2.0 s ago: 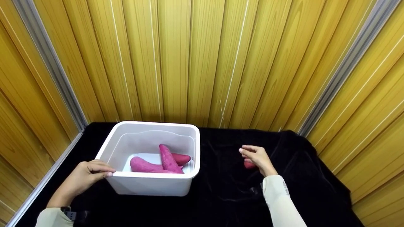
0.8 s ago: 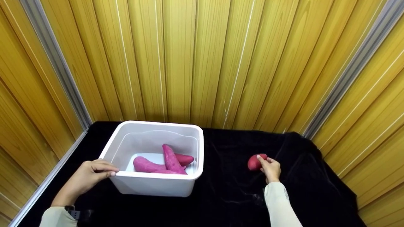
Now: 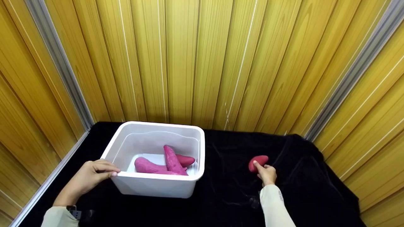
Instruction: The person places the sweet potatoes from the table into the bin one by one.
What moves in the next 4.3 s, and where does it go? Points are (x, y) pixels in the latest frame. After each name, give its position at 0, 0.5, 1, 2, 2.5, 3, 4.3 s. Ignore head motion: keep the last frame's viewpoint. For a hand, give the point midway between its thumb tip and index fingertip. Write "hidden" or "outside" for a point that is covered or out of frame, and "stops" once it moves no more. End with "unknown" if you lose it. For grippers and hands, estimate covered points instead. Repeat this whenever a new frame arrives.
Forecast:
reddish-pink sweet potato: (257, 163) (257, 162) (256, 162) (256, 162) (257, 162) (251, 162) (239, 166)
right hand: (263, 165) (262, 166) (261, 165) (261, 166) (262, 167) (258, 167) (247, 172)

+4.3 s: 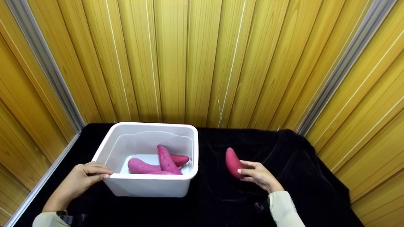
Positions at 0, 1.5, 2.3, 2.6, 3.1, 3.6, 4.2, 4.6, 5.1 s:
reddish-pink sweet potato: (234, 163) (222, 169) (216, 166) (215, 166) (213, 165) (211, 162) (207, 158) (202, 155) (196, 150)
right hand: (242, 168) (231, 173) (225, 170) (224, 170) (222, 168) (219, 165) (215, 161) (211, 157) (205, 153)

